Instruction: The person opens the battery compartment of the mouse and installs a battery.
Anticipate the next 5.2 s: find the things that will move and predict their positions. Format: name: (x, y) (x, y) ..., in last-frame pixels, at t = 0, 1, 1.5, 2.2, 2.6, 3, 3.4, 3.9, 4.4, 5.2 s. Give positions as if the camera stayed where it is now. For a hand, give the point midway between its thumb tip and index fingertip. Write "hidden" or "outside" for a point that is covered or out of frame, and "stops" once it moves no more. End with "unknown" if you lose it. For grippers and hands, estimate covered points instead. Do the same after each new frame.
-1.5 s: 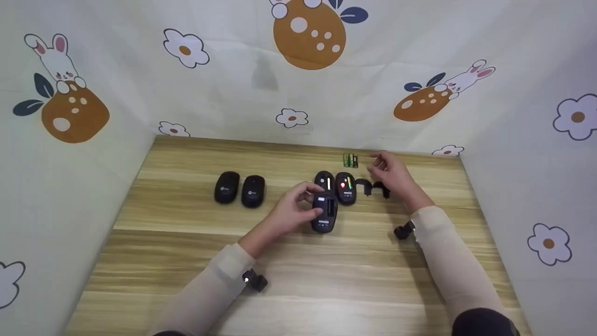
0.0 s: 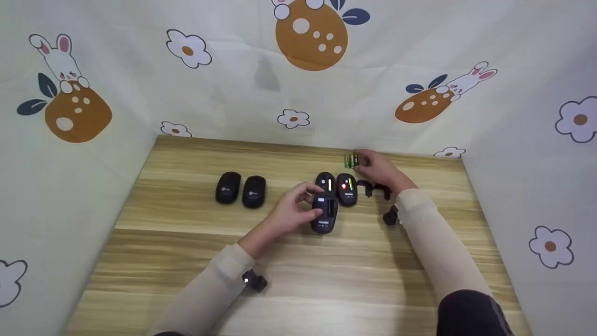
black AA battery: (356, 160) (365, 160) (366, 164) (356, 177) (350, 185) (340, 193) (333, 201) (331, 206) (331, 209) hidden
right hand: (350, 162) (359, 164) (360, 166) (351, 181) (345, 187) (338, 194) (331, 199) stops

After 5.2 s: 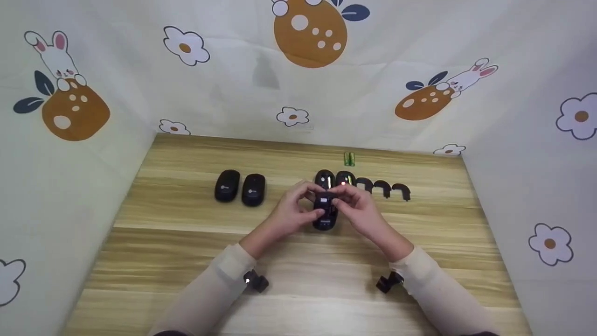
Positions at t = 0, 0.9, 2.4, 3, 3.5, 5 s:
black wireless mouse: (325, 210) (322, 207) (309, 198) (303, 189) stops
black AA battery: hidden (329, 201) (317, 191) (309, 182) stops
left hand: (319, 205) (316, 199) (304, 201) (297, 192) stops
right hand: (327, 200) (322, 209) (308, 200) (303, 192) stops

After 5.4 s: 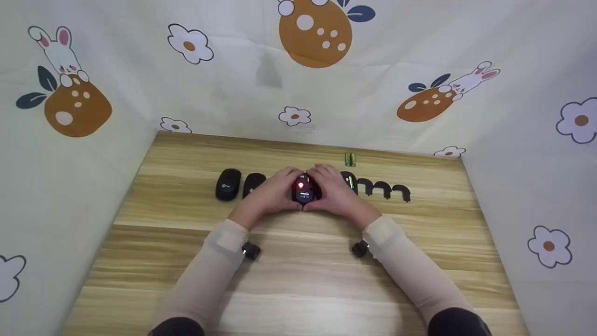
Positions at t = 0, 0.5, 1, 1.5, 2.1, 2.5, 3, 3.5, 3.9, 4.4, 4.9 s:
black wireless mouse: (253, 186) (253, 186) (253, 186) (253, 186) (253, 189) (254, 191) (260, 189) (272, 189) (281, 189) (291, 187) (302, 190)
left hand: (300, 192) (293, 190) (270, 187) (254, 190) (252, 193) (253, 195) (258, 193) (269, 192) (278, 192) (288, 189) (298, 192)
right hand: (301, 193) (297, 190) (281, 187) (258, 191) (251, 191) (251, 196) (256, 194) (269, 192) (279, 190) (289, 190) (301, 194)

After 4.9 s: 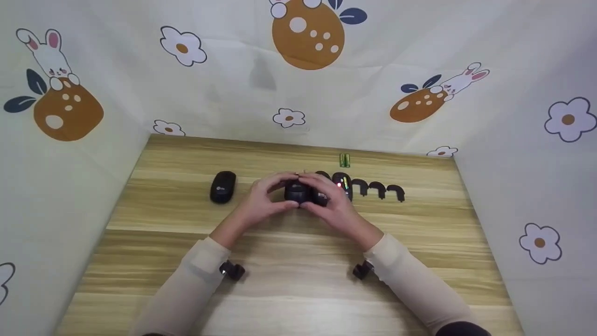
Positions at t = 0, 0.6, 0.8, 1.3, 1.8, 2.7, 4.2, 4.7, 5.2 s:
black wireless mouse: (298, 191) (306, 191) (309, 191) (313, 190) (314, 191) (313, 201) (315, 205) stops
left hand: (293, 193) (303, 193) (305, 193) (307, 191) (309, 190) (309, 190) (311, 197) stops
right hand: (297, 195) (308, 194) (311, 193) (314, 192) (316, 191) (315, 190) (315, 199) (314, 195) (319, 190)

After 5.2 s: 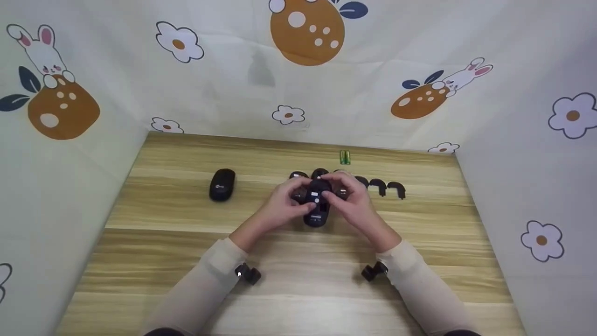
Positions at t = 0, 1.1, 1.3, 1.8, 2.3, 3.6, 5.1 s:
black mouse battery cover: (321, 187) (341, 178) (351, 178) (371, 180) (390, 180) (417, 184) (415, 189)
right hand: (319, 188) (341, 181) (351, 182) (372, 182) (390, 182) (415, 185) (415, 187)

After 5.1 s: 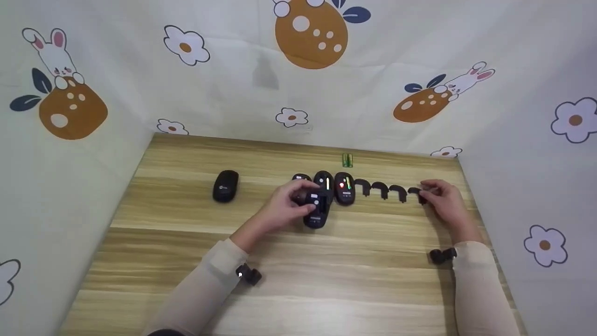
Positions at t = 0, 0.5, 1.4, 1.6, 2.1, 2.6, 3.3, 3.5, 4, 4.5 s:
green AA battery: (350, 161) (350, 161) (350, 161) (350, 161) (350, 161) (349, 159) (355, 157) (358, 157) (366, 156) (362, 159)
right hand: (417, 190) (415, 179) (364, 163) (358, 161) (348, 159) (344, 160) (350, 162) (353, 160) (359, 157) (355, 162)

